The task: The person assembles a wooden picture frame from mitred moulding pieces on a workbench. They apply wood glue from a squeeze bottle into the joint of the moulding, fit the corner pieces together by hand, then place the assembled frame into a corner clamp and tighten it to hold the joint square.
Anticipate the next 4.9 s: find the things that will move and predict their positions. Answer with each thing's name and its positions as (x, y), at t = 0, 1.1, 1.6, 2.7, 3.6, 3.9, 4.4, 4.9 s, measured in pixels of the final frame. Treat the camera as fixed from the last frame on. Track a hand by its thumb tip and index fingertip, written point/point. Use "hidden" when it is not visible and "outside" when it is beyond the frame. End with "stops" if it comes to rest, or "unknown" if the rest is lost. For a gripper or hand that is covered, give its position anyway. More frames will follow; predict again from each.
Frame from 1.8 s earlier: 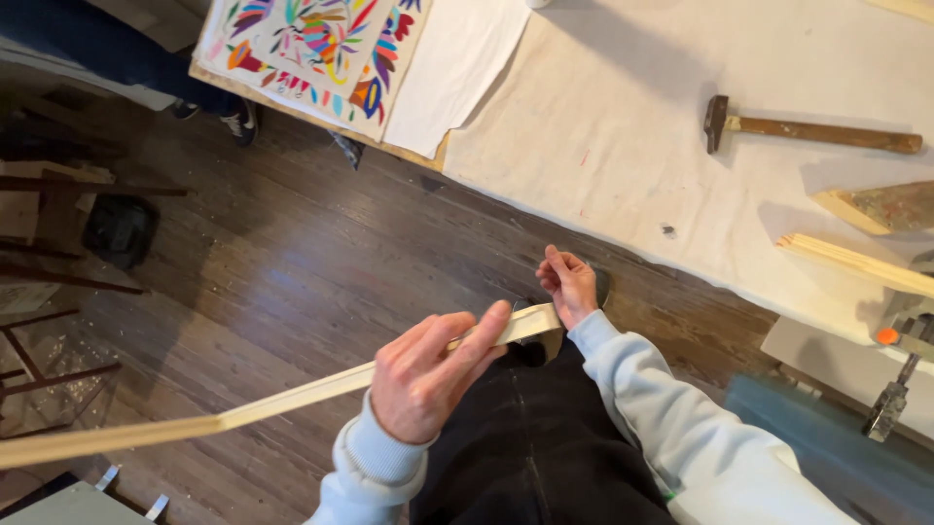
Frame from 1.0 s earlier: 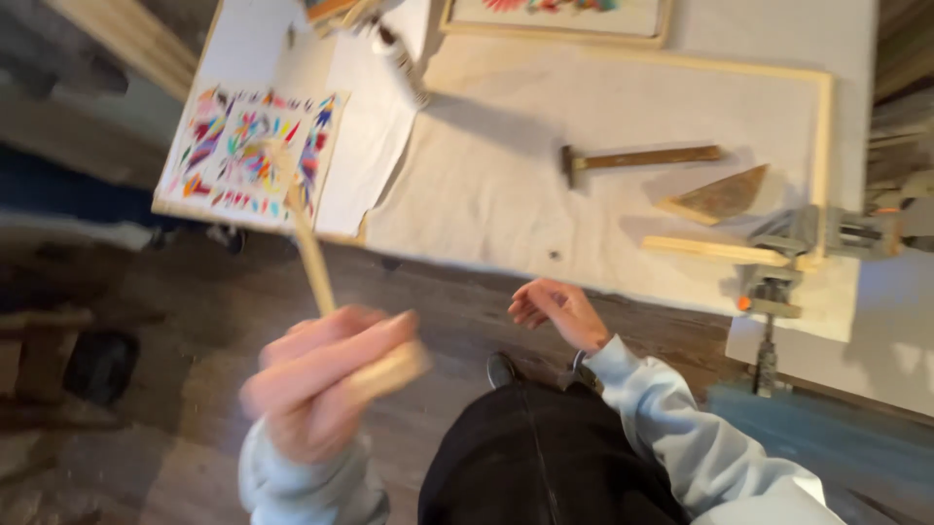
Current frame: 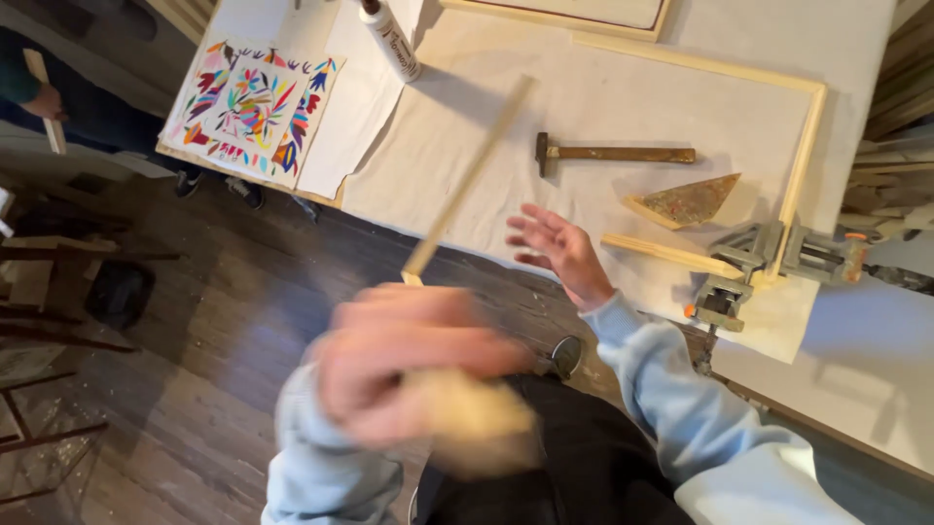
L-shaped wooden moulding frame half: (416, 280) (543, 168) (555, 169) (505, 205) (523, 207) (532, 201) (520, 195) (503, 206)
wooden-handled hammer: (610, 153) (610, 153) (548, 156) (450, 134) (435, 141) (470, 121) stops
left hand: (460, 397)/(491, 353) (518, 184)/(525, 158) (504, 169)/(515, 162) (494, 149)/(494, 134) (443, 145)/(457, 126) (499, 155)/(497, 129) (500, 156)/(504, 135) (492, 168)/(492, 151)
right hand: (536, 230)/(529, 205) (672, 226)/(693, 202) (692, 214)/(702, 200) (626, 234)/(615, 239) (633, 240)/(623, 240) (638, 237)/(627, 238) (636, 240)/(624, 246) (679, 273)/(674, 272)

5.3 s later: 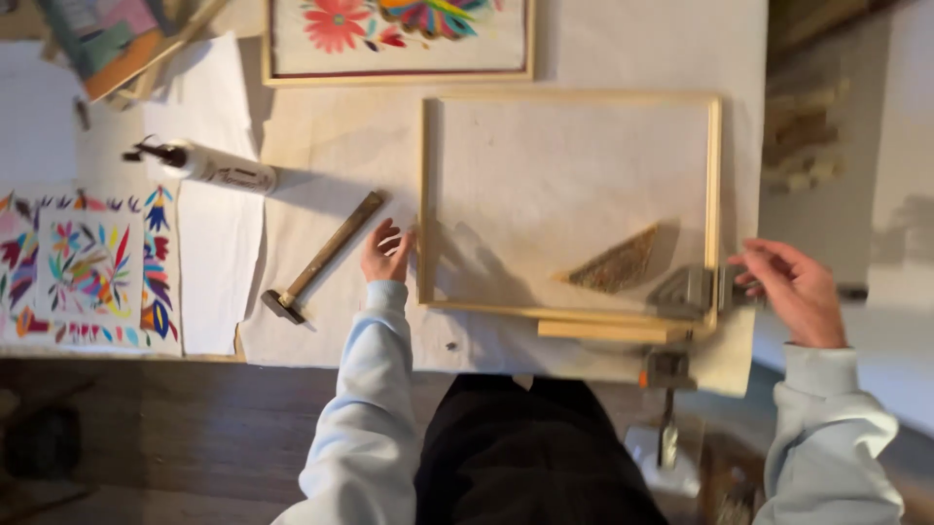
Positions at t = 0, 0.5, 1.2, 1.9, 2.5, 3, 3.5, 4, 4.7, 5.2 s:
L-shaped wooden moulding frame half: (715, 131) (715, 131) (715, 131) (715, 131) (715, 131) (715, 131) (715, 131) (715, 131) (841, 119) (854, 137)
framed butterfly embroidery: (400, 22) (400, 22) outside outside outside (418, 0) outside outside stops
rusty triangular plate: (620, 264) (620, 264) (620, 264) (620, 264) (620, 264) (620, 264) (620, 264) (620, 264) (686, 219) (767, 236)
left hand: (410, 233)/(390, 219) (356, 131)/(326, 128) (332, 11)/(291, 13) (300, 16)/(275, 17) (313, 2)/(276, 10) outside outside (570, 104)/(571, 81) (681, 217)/(686, 196) (760, 236)/(765, 207)
right hand: (754, 256)/(744, 244) outside outside outside outside outside outside (819, 119)/(814, 105) (794, 190)/(807, 176) (804, 179)/(818, 163)

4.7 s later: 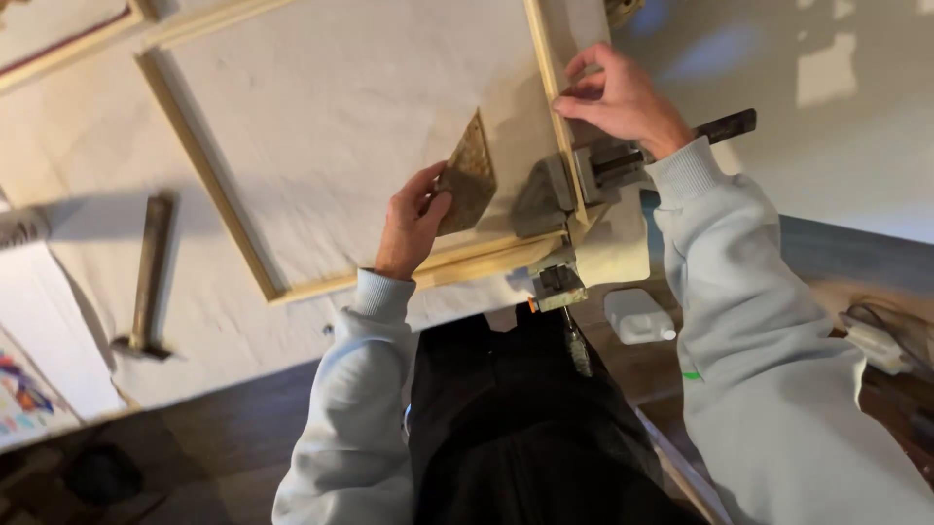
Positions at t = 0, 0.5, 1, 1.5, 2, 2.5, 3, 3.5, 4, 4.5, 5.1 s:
L-shaped wooden moulding frame half: (314, 289) (314, 289) (314, 289) (314, 289) (314, 289) (314, 289) (314, 289) (330, 270) (328, 281) (332, 277) (320, 288)
L-shaped wooden moulding frame half: (537, 29) (560, 44) (566, 47) (576, 52) (587, 46) (591, 34) (601, 70) stops
rusty triangular plate: (467, 182) (543, 182) (571, 157) (576, 159) (585, 155) (578, 153) (562, 162) (569, 177) (561, 186) (556, 168) (556, 168)
short wooden strip: (489, 264) (489, 264) (489, 264) (489, 264) (489, 264) (489, 264) (489, 264) (509, 235) (509, 238) (509, 240) (531, 232)
left hand: (446, 196)/(447, 164) (522, 199)/(520, 157) (546, 167)/(550, 128) (548, 168)/(553, 131) (557, 161)/(556, 126) (549, 159)/(548, 131) (523, 200)/(500, 152) (467, 255)/(481, 225) (466, 263)/(482, 230) (470, 268)/(496, 247) (500, 268)/(529, 238)
right hand: (559, 107)/(573, 79) (569, 87)/(580, 55) (572, 61)/(577, 57) (573, 64)/(577, 59) (582, 60)/(582, 53) (579, 57)/(590, 29) (625, 130)/(631, 93) (589, 212)/(543, 155) (585, 211)/(537, 164) (642, 282)/(646, 262) (560, 339)/(581, 310)

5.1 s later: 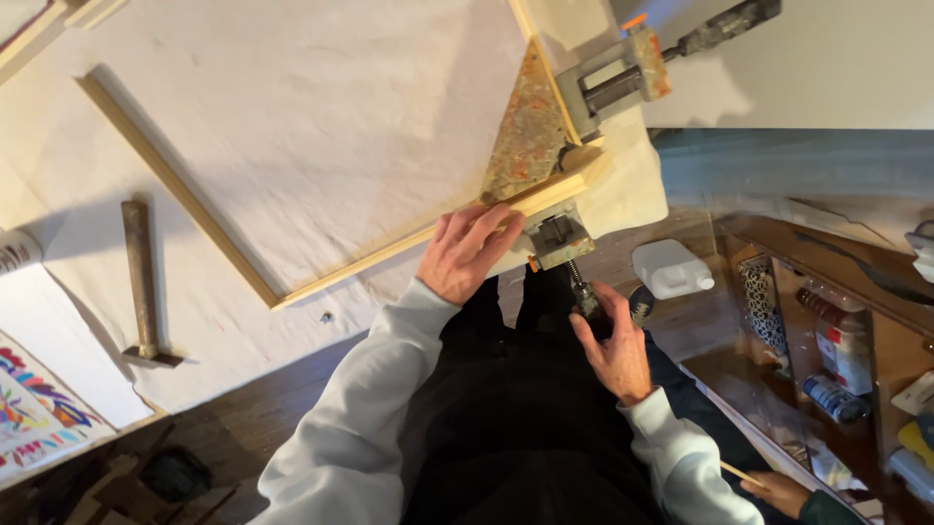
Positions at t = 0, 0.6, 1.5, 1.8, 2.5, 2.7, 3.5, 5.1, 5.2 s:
L-shaped wooden moulding frame half: (318, 284) (302, 284) (314, 276) (307, 282) (300, 279) (299, 282) (302, 281) (294, 271) (298, 273)
rusty triangular plate: (528, 134) (528, 134) (530, 128) (524, 126) (529, 130) (529, 131) (536, 129) (532, 112) (533, 115)
short wooden strip: (533, 201) (521, 201) (523, 205) (513, 204) (511, 208) (513, 209) (519, 207) (504, 214) (506, 217)
metal corner clamp: (581, 157) (580, 142) (580, 142) (582, 145) (588, 153) (588, 153) (596, 150) (587, 119) (587, 119)
left hand: (491, 250)/(518, 214) (439, 224)/(447, 208) (531, 237)/(548, 201) (521, 233)/(541, 204) (527, 230)/(543, 207) (526, 229)/(544, 205) (534, 227)/(551, 201) (566, 217)/(568, 157) (567, 218)/(566, 162)
right hand: (575, 317)/(597, 283) (578, 299)/(602, 267) (552, 240)/(567, 195) (582, 311)/(604, 278) (573, 319)/(575, 301) (576, 322)/(585, 304) (588, 312)/(568, 317) unknown

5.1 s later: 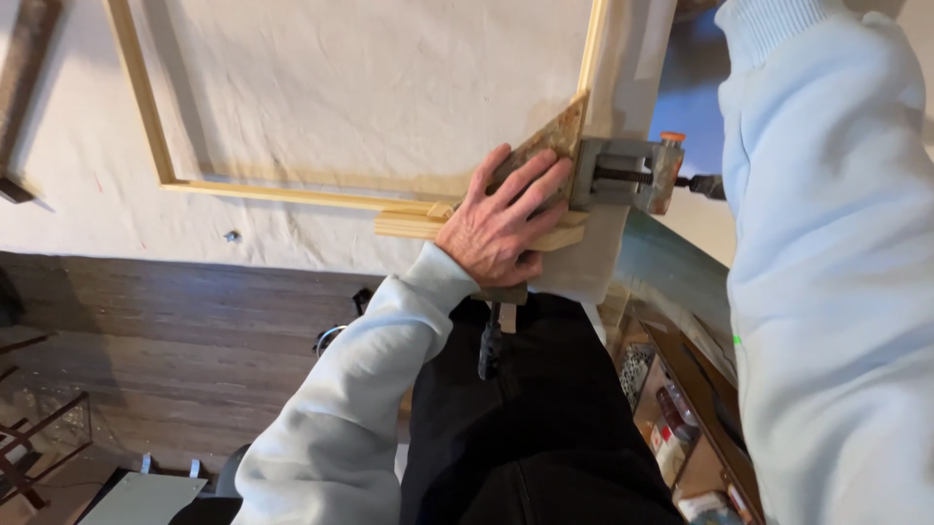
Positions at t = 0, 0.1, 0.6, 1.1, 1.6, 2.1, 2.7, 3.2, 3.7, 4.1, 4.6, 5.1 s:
L-shaped wooden moulding frame half: (226, 190) (230, 195) (237, 186) (227, 180) (217, 189) (220, 191) (209, 203) (210, 202) (212, 201) (196, 204) (222, 200) (191, 237)
rusty triangular plate: (547, 146) (546, 148) (541, 151) (538, 143) (527, 140) (533, 147) (525, 148) (531, 149) stops
short wooden strip: (474, 227) (474, 231) (469, 232) (464, 227) (457, 220) (466, 222) (465, 223) (469, 222) (479, 222) (472, 223) (473, 227) (475, 230)
metal corner clamp: (598, 182) (598, 182) (598, 182) (598, 182) (579, 170) (589, 175) (584, 174) (588, 176) (598, 176) (593, 176) (590, 183) (570, 193)
left hand: (532, 258)/(560, 204) (531, 259)/(556, 207) (529, 260)/(541, 229) (525, 261)/(539, 225) (520, 250)/(532, 220) (522, 254)/(532, 227) (522, 253)/(530, 226) (522, 256)/(533, 230) (535, 259)/(542, 234) (528, 261)/(539, 232) (528, 261)/(537, 234) (516, 264)/(547, 219)

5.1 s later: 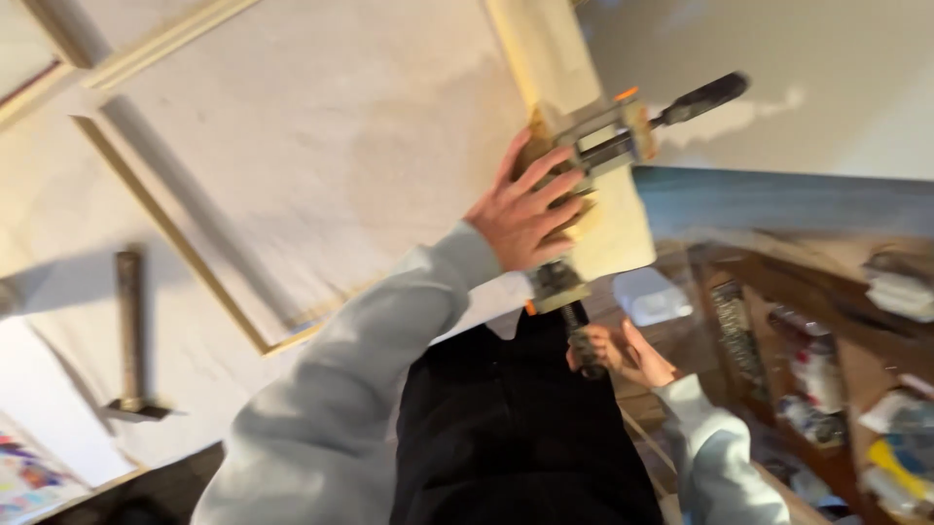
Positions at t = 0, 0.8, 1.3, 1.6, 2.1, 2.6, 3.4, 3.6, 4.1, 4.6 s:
L-shaped wooden moulding frame half: (299, 337) (438, 305) (394, 286) (388, 289) (310, 332) (316, 329) (314, 335) stops
rusty triangular plate: (537, 149) (510, 180) (492, 228) stops
short wooden strip: (518, 244) (523, 247) (468, 275) (464, 271) (444, 282) (441, 283) (433, 285) stops
metal corner clamp: (587, 175) (560, 239) stops
left hand: (565, 256)/(575, 205) (538, 262)/(551, 220) (387, 290)/(400, 274) (382, 291)/(402, 275) (386, 290)/(399, 273) (393, 287)/(403, 270) (391, 289)/(404, 272) (391, 288)/(404, 275) stops
right hand: (627, 319)/(584, 332) (495, 313)/(569, 255) (483, 310)/(545, 261) (480, 307)/(533, 260) (485, 305)/(515, 265) (483, 305)/(513, 265) (478, 305)/(505, 264) (499, 304)/(520, 268) (514, 243)/(536, 239) (513, 245)/(531, 236)

